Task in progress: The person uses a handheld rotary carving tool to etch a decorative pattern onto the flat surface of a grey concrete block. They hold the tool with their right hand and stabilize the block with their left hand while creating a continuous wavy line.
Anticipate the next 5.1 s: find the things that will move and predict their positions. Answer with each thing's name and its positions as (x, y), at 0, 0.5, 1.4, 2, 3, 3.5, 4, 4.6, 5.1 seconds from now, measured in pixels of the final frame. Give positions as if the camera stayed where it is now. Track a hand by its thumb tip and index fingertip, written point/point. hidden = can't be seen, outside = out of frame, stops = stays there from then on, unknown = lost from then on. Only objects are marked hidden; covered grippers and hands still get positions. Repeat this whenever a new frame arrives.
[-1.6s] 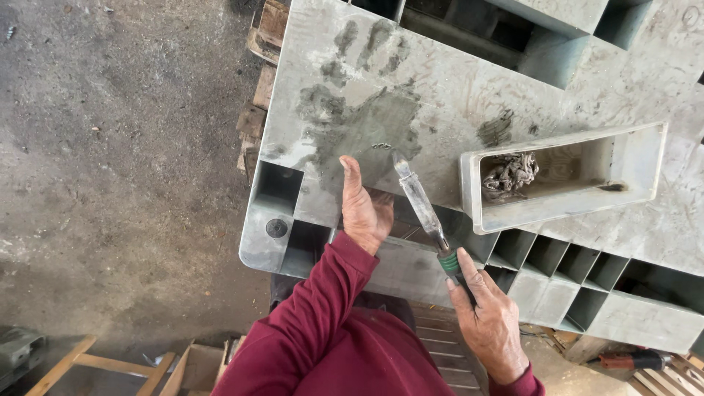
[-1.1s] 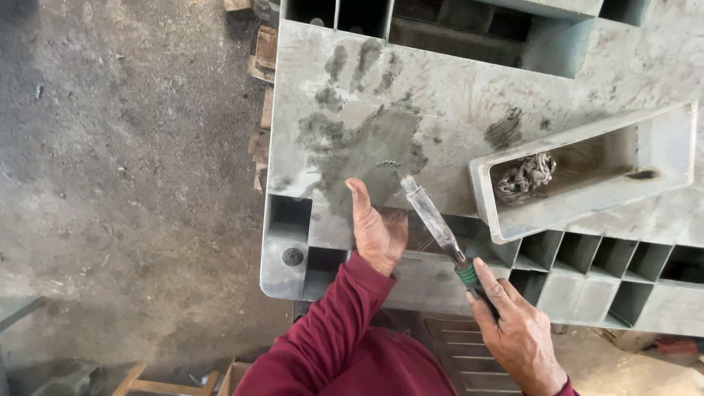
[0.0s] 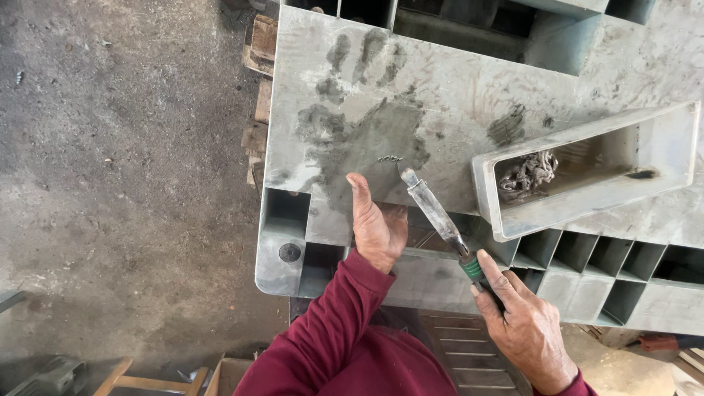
right hand: (475, 291)/(482, 250) (476, 302)/(488, 267) (472, 293)/(481, 255) (473, 294)/(482, 254) (468, 300)/(478, 266) (461, 301)/(472, 266) (472, 303)/(481, 263) (470, 301)/(479, 259) (468, 296)/(478, 256)

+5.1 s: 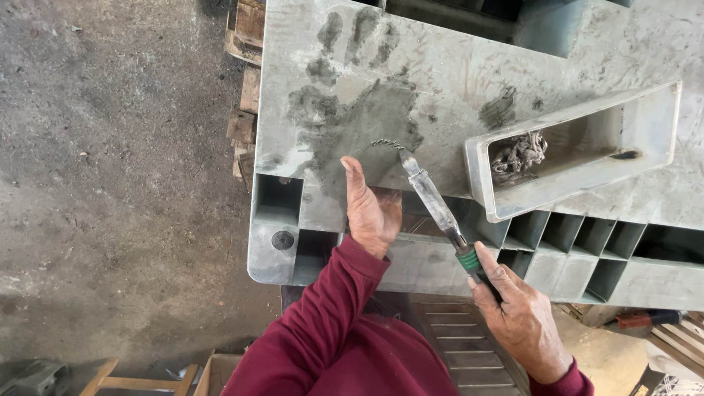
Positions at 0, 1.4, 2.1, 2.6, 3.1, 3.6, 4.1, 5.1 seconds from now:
soldering iron with green handle: (451, 229) (445, 234) (394, 237) (370, 240) (367, 238) (364, 237) (356, 231) (352, 258)
left hand: (344, 162)/(377, 146) (340, 165)/(375, 146) (342, 181)/(344, 161) (374, 121)/(389, 108) (374, 122)/(386, 109) (370, 131)/(394, 120) (378, 131)/(399, 126) (383, 143)/(404, 141)
right hand: (473, 283)/(482, 243) (465, 289)/(472, 252) (406, 295)/(418, 259) (367, 299)/(386, 271) (360, 295)/(382, 263) (346, 294)/(373, 264) (322, 289)/(359, 266) (310, 310)/(341, 294)

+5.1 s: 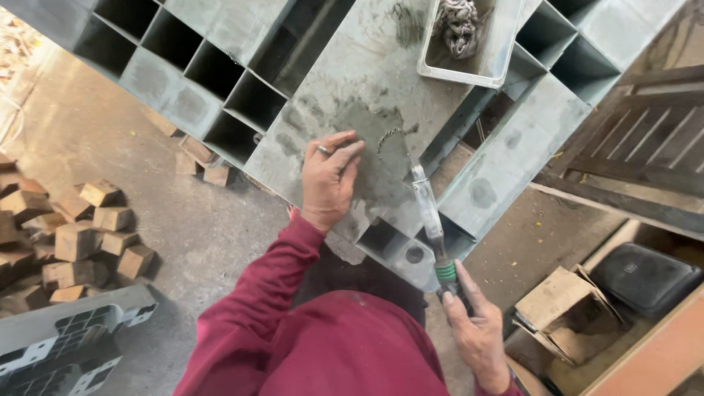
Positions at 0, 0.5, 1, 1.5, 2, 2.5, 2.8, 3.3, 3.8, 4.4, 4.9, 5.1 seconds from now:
soldering iron with green handle: (436, 236) (458, 268) (471, 206) (468, 198) (457, 134) (457, 125) (468, 139) (473, 144) (467, 149) (463, 158) (462, 153) (463, 149)
left hand: (355, 161)/(363, 146) (399, 174)/(401, 166) (417, 185)/(413, 162) (413, 155)/(431, 149) (392, 175)/(391, 162) (401, 166)/(394, 155) (368, 212)/(368, 159) (370, 209)/(371, 157) (366, 209)/(376, 150) (364, 212)/(369, 149) (362, 213)/(374, 145) (361, 216)/(368, 148)
right hand: (448, 299)/(457, 266) (456, 329)/(472, 299) (488, 270)/(495, 233) (506, 252)/(506, 212) (518, 161)/(493, 128) (522, 149)/(495, 118) (539, 156)/(508, 125) (547, 155)/(514, 127) (539, 160)/(507, 132) (529, 173)/(500, 142) (530, 166)/(499, 135) (535, 161)/(505, 133)

